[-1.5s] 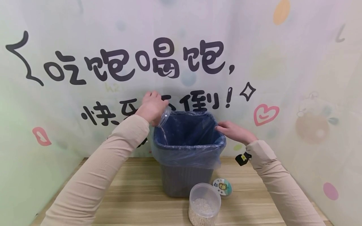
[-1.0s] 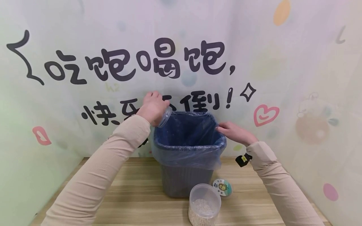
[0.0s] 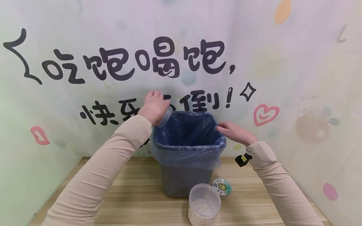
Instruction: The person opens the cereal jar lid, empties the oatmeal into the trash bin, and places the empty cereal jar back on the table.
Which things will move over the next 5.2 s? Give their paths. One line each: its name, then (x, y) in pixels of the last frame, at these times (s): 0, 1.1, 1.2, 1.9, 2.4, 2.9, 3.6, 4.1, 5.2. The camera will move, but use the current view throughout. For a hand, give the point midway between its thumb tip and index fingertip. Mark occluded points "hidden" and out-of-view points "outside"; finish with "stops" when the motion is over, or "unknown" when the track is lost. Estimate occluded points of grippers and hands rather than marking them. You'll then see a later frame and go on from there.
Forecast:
left hand: (162, 112) (162, 113) (162, 113) (162, 114) (162, 114) (164, 113) (167, 110) (171, 109) (175, 112)

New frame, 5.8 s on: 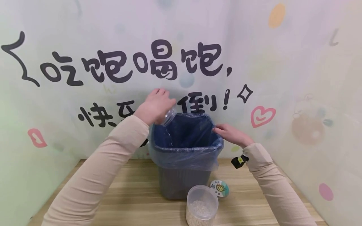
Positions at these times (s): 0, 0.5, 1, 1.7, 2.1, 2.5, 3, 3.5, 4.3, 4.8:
small clear plastic jar: (164, 114) (174, 115) (173, 115) (170, 115) (173, 115) (168, 117) (149, 113) (132, 134) (132, 171) (132, 172)
left hand: (166, 110) (178, 112) unknown
right hand: (211, 132) (213, 132) (212, 132) (212, 129) (220, 127) (220, 136) (216, 147) (214, 160) (216, 183) (215, 189)

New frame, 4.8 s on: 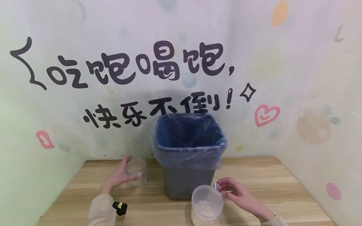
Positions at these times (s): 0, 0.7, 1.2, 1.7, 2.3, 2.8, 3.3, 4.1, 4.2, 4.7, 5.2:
large clear oatmeal jar: (206, 209) (206, 209) (207, 209) (206, 210) (199, 207) (192, 208) (193, 209) (192, 210) (192, 210) (190, 211) (188, 204)
translucent round jar lid: (208, 201) (208, 201) (208, 201) (207, 201) (202, 199) (198, 200) (200, 201) (202, 205) (202, 206) (199, 208) (201, 203)
left hand: (135, 167) (146, 176) (149, 191) (158, 202) (176, 208) (188, 206) (191, 207) (192, 208) (192, 208) (188, 209) (188, 204)
right hand: (219, 188) (218, 191) (211, 201) (207, 204) (202, 203) (197, 204) (198, 203) (195, 204) (195, 206) (192, 213) (193, 200)

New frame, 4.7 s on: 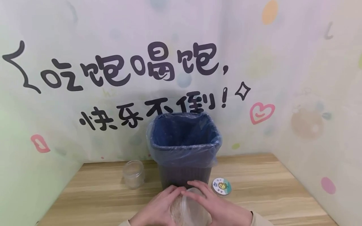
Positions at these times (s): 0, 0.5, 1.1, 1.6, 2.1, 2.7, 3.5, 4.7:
large clear oatmeal jar: (187, 209) (185, 203) (182, 203) (177, 205) (169, 205) (155, 201) (150, 201) (138, 191)
translucent round jar lid: (196, 206) (197, 201) (196, 199) (204, 202) (210, 212) stops
left hand: (185, 207) (185, 202) (183, 202) (179, 204) (167, 204) (152, 201) (147, 202) (135, 193)
right hand: (189, 211) (190, 199) (190, 195) (196, 204) (204, 212) (217, 190) (214, 127) (212, 130)

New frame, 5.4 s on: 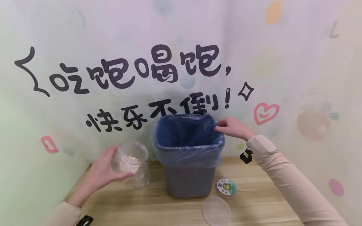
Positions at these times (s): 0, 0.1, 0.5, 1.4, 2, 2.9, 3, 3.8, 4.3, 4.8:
large clear oatmeal jar: (130, 158) (130, 156) (137, 130) (150, 118) (153, 116) (150, 116) (151, 116) (153, 116) stops
left hand: (126, 159) (126, 156) (133, 132) (148, 116) (153, 116) stops

